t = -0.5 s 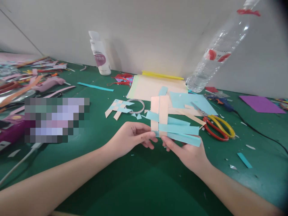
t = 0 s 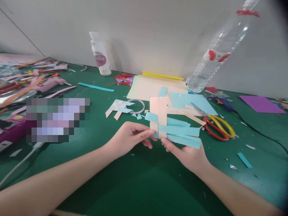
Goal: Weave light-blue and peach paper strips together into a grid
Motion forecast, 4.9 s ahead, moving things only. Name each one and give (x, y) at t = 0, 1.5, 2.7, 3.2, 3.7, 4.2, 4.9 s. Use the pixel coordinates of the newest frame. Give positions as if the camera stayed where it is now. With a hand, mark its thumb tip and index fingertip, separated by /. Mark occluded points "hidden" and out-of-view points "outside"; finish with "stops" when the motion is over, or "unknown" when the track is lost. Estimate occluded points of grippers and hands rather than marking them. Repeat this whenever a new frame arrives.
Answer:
woven light-blue and peach paper strips: (166, 125) (161, 128) (154, 121) (154, 120) (155, 120) (160, 125) (167, 152)
left hand: (155, 133)/(159, 139) (159, 142)/(161, 142) (153, 132)/(151, 137) (155, 133)/(153, 139) (154, 131)/(152, 139) (153, 134)/(152, 141) (150, 139)/(156, 138)
right hand: (164, 140)/(164, 147) (162, 142)/(159, 143) (173, 128)/(173, 124) (173, 127)/(172, 126) (175, 125)/(176, 121) (170, 134)/(174, 122) (166, 147)/(165, 136)

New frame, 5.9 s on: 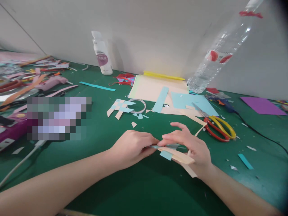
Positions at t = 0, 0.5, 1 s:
woven light-blue and peach paper strips: (171, 153) (168, 141) (161, 126)
left hand: (155, 145)/(158, 147) (156, 143)/(158, 149) (158, 135)/(157, 145)
right hand: (167, 150)/(162, 139) (166, 144)/(170, 124) (179, 129)/(188, 114)

